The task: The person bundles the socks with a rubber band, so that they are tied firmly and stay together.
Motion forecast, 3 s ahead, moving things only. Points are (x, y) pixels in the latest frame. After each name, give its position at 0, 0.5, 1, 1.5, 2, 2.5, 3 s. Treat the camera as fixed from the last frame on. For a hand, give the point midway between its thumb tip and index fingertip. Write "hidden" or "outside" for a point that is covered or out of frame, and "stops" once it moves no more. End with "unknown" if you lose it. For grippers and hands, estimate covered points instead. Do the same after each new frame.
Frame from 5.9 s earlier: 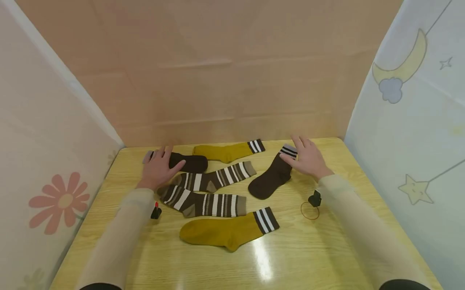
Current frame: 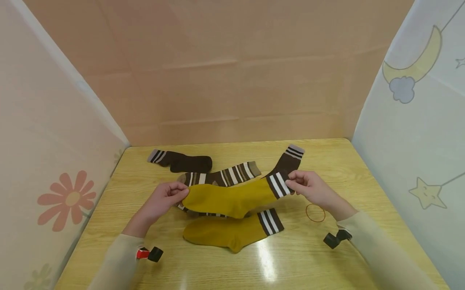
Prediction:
mustard yellow sock with striped cuff: (237, 199) (234, 217) (233, 228) (232, 230) (232, 230) (233, 230) (232, 225)
mustard yellow sock with striped cuff: (233, 233) (233, 233) (233, 233) (233, 233) (244, 240) (244, 241) (242, 234)
brown and white striped sock: (206, 214) (206, 214) (206, 214) (206, 214) (206, 214) (206, 214) (201, 200)
left hand: (190, 195) (184, 218) (183, 229) (185, 231) (199, 246) (198, 242) (198, 235)
right hand: (292, 185) (290, 202) (286, 215) (283, 219) (275, 229) (276, 227) (272, 218)

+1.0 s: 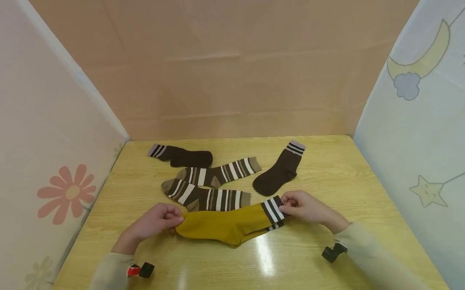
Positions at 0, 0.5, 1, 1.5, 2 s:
left hand: (183, 224) (185, 227) (199, 241) (198, 237) (198, 230)
right hand: (286, 212) (282, 215) (275, 226) (275, 223) (272, 214)

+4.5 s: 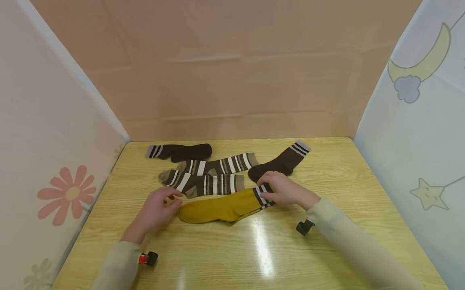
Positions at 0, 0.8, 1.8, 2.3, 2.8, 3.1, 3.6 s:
left hand: (183, 201) (169, 176) (164, 178) (162, 178) (160, 177) (160, 175) (163, 172)
right hand: (262, 192) (243, 180) (242, 185) (242, 179) (241, 175) (243, 172) (250, 164)

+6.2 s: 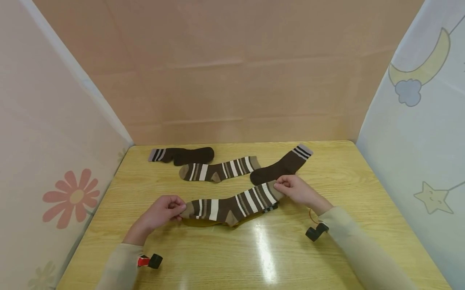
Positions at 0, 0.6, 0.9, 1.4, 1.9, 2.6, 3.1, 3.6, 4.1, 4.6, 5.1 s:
left hand: (187, 211) (187, 211) (187, 212) (188, 213) (187, 210) (189, 210) (188, 209) (187, 197) (184, 187) (179, 178) (183, 170)
right hand: (279, 189) (277, 192) (277, 192) (277, 195) (277, 197) (279, 197) (282, 194) (278, 184) (275, 176) (266, 167) (262, 163)

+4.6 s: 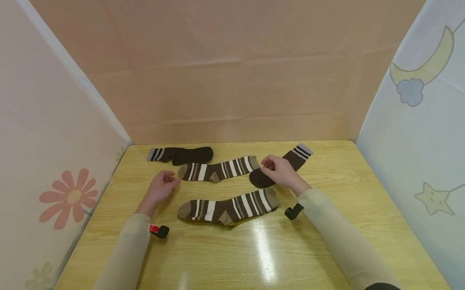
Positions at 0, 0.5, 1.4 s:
left hand: (178, 178) (181, 170) (184, 171)
right hand: (266, 167) (261, 163) (257, 161)

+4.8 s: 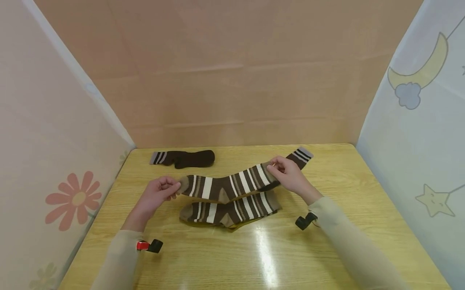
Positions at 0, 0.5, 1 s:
brown and white striped sock: (223, 187) (227, 193) (227, 203)
left hand: (181, 187) (182, 195) (181, 201)
right hand: (272, 168) (277, 174) (278, 184)

